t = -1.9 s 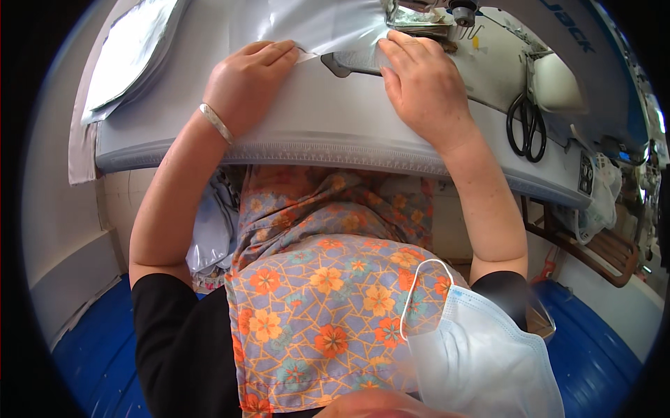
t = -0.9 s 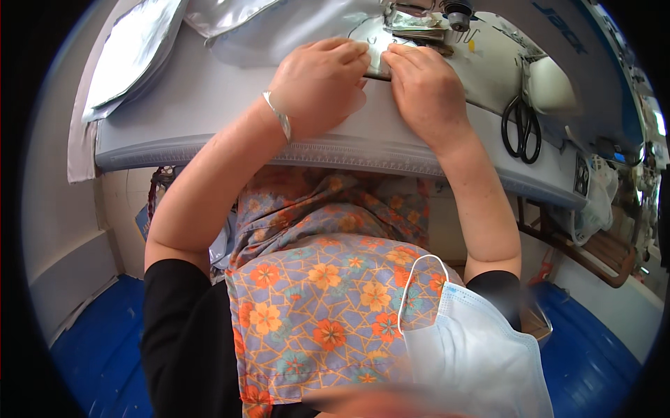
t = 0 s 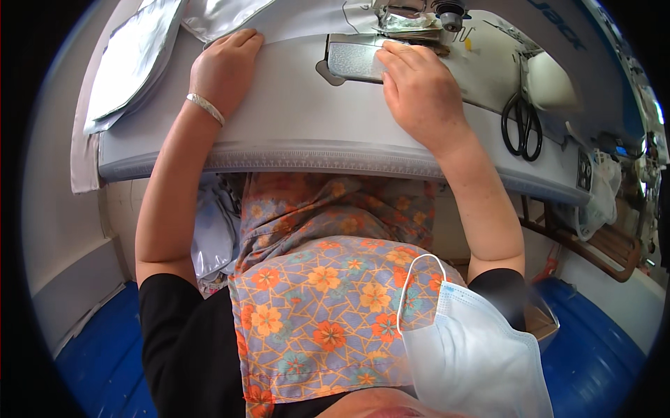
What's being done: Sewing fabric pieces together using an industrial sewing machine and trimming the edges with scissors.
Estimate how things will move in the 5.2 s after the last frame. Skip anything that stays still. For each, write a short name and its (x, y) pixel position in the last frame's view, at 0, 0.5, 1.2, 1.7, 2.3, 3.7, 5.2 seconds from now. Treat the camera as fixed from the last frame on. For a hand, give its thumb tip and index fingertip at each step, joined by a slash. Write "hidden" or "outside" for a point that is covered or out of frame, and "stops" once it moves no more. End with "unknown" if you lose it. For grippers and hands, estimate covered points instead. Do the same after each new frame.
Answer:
black-handled scissors: (521, 116) (521, 116) (521, 116) (513, 123) (366, 172) (523, 111) (523, 111)
silvery fabric panel with gray binding: (222, 16) (244, 59) (230, 188) (296, 245) (273, 211) (200, 216) (200, 216)
silvery fabric panel with blue Good Luck print: (306, 17) (334, 52) (304, 96) (291, 100) (280, 81) (315, 80) (284, 14)
left hand: (246, 50)/(258, 35) (286, 135)/(291, 128) (349, 224)/(351, 216) (318, 194)/(323, 188) (276, 154)/(279, 147) (376, 158)/(386, 143) (362, 34)/(369, 21)
right hand: (388, 71)/(380, 52) (392, 69)/(383, 51) (455, 96)/(453, 74) (522, 147)/(529, 111) (368, 199)/(354, 156) (417, 60)/(403, 48) (409, 53)/(398, 41)

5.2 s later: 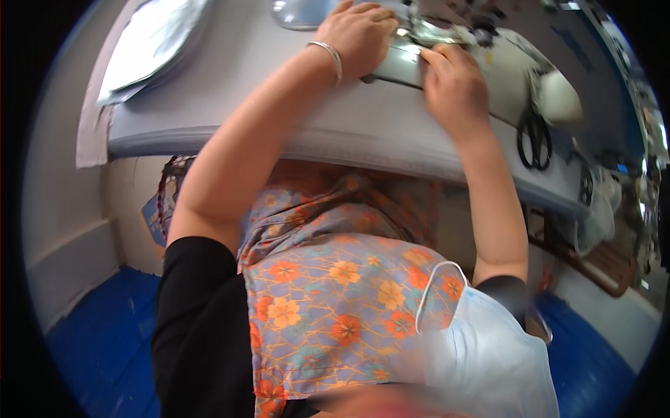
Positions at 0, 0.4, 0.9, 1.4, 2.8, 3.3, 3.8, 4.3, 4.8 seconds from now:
silvery fabric panel with blue Good Luck print: (308, 13) outside outside outside outside outside hidden hidden hidden
silvery fabric panel with cartoon bunny print: hidden hidden hidden hidden (308, 88) (316, 81) (333, 68) (337, 41) (328, 38)
left hand: (384, 40)/(392, 28) (182, 43)/(176, 36) (171, 31)/(174, 36) (126, 6)/(123, 13) (383, 62)/(405, 44) (389, 58)/(408, 40) (317, 139)/(342, 107) (278, 74)/(303, 58) (291, 71)/(306, 57)
right hand: (430, 64)/(420, 51) (437, 71)/(429, 59) (444, 74)/(436, 62) (441, 72)/(433, 61) (413, 79)/(408, 61) (416, 73)/(410, 57) (427, 77)/(414, 64) (420, 77)/(411, 60) (406, 76)/(405, 53)

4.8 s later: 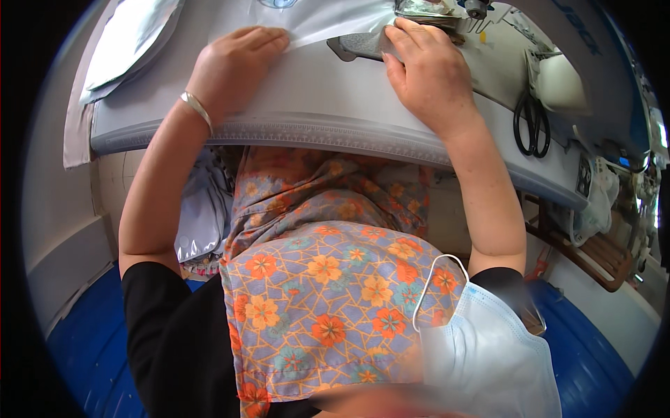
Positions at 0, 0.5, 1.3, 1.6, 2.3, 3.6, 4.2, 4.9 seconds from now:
silvery fabric panel with cartoon bunny print: (304, 17) (293, 48) (316, 16) (313, 13) (308, 32) (308, 6) outside outside
left hand: (265, 54)/(281, 38) (336, 118)/(350, 101) (286, 48)/(306, 28) (273, 47)/(290, 32) (316, 98)/(331, 84) (361, 52)/(377, 36) (360, 33)/(375, 21) (278, 12)/(284, 0)
right hand: (388, 54)/(387, 29) (403, 52)/(397, 34) (406, 53)/(392, 35) (398, 53)/(389, 31) (403, 51)/(394, 30) (410, 52)/(396, 37) unknown

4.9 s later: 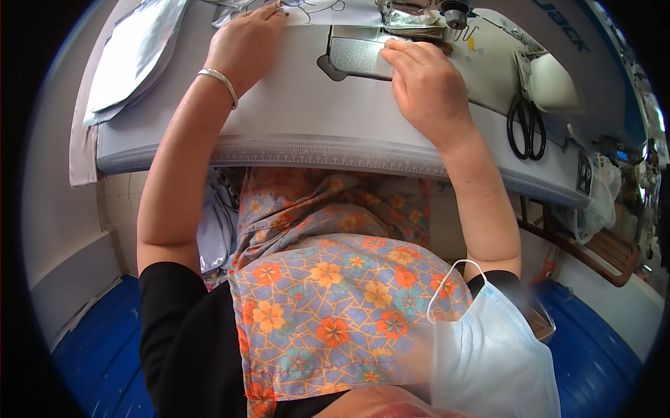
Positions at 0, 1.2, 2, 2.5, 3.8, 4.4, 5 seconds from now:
black-handled scissors: (524, 117) (521, 111) (367, 200) (444, 180) (523, 122) (518, 119) (508, 114)
silvery fabric panel with blue Good Luck print: hidden (219, 141) (209, 153) (185, 162) (198, 202) (199, 196) (199, 196)
silvery fabric panel with cartoon bunny print: (309, 10) (326, 83) (313, 65) (312, 84) (312, 84) (299, 81) (313, 74)
left hand: (271, 32)/(277, 20) (328, 201)/(323, 196) (302, 138)/(306, 136) (216, 180)/(215, 179) (227, 203)/(227, 193) (346, 161)/(358, 123) (364, 156)/(373, 133)
right hand: (399, 66)/(384, 51) (520, 123)/(526, 105) (357, 223)/(357, 176) (440, 176)/(437, 146) (521, 119)/(530, 106) (467, 75)/(467, 62) (409, 60)/(391, 47)

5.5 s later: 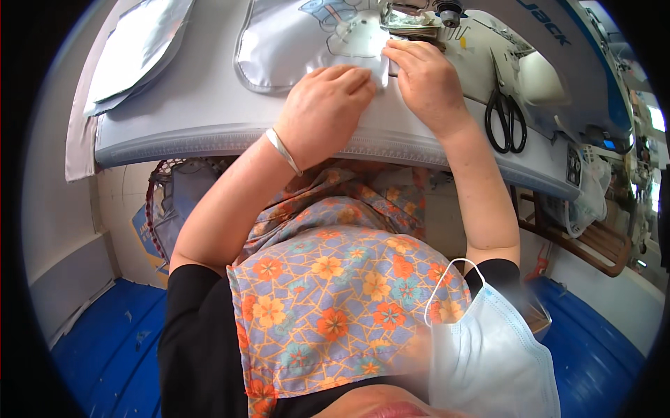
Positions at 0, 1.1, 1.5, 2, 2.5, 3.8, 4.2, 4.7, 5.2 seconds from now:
silvery fabric panel with cartoon bunny print: (312, 40) outside stops
silvery fabric panel with small blue circle: hidden hidden hidden hidden hidden (69, 157) (155, 96) (279, 92) (296, 87)
left hand: (357, 106)/(371, 83) (171, 50)/(161, 36) (161, 43)/(157, 54) (189, 50)/(175, 27) (164, 51)/(161, 36) (73, 185)/(71, 189) (189, 103)/(185, 94) (349, 67)/(365, 48) (362, 61)/(382, 40)
right hand: (403, 65)/(385, 49) (402, 60)/(394, 51) (410, 60)/(402, 52) (413, 61)/(404, 52) (422, 64)/(413, 55) (174, 59)/(169, 39) (244, 30)/(241, 4) (375, 91)/(368, 68) (386, 75)/(378, 57)

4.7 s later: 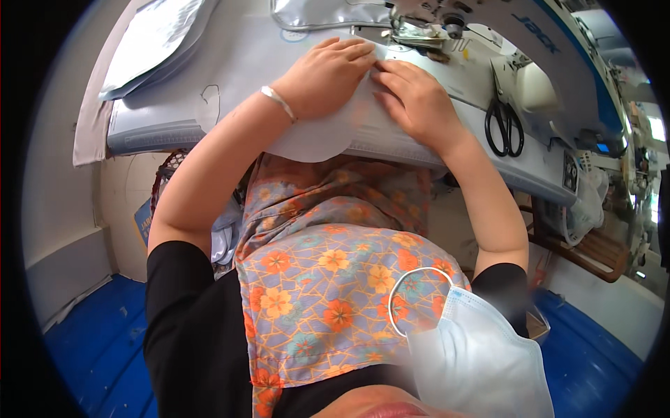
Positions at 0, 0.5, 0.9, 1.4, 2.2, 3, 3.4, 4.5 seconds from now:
silvery fabric panel with small blue circle: (288, 94) (304, 89) (318, 76) (318, 44) (313, 62) (327, 46) (322, 45) (325, 26)
left hand: (358, 72)/(374, 53) (370, 65)/(391, 46) (329, 128)/(350, 102) (274, 72)/(293, 57) (337, 126)/(346, 115) (290, 65)/(307, 50) (294, 80)/(308, 63) (342, 51)/(358, 39)
right hand: (383, 96)/(377, 74) (394, 80)/(387, 63) (410, 78)/(395, 63) (401, 75)/(390, 59) (391, 75)/(391, 55) (399, 73)/(387, 57) (388, 78)/(382, 53) (396, 72)/(390, 54)

